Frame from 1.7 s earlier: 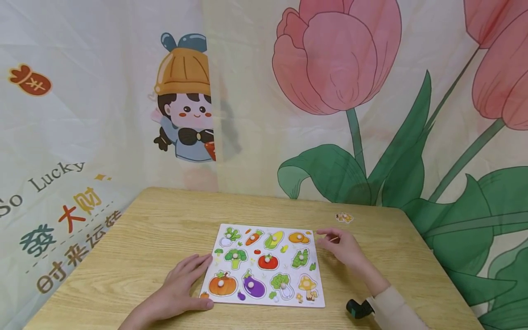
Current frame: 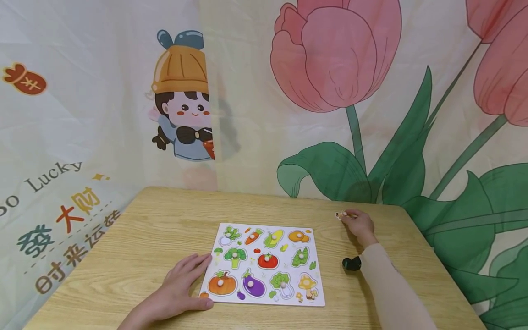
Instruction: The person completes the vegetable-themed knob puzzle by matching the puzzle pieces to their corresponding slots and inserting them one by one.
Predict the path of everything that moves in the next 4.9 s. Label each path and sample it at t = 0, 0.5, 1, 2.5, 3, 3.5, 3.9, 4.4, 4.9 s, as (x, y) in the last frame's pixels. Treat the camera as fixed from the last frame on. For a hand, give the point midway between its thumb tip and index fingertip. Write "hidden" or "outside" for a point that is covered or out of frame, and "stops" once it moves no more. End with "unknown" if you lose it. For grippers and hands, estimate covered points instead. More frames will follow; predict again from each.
orange mushroom puzzle piece: (342, 215) (341, 217) (338, 221) (310, 280) (309, 287) stops
right hand: (329, 213) (328, 215) (326, 218) (294, 271) (293, 278) stops

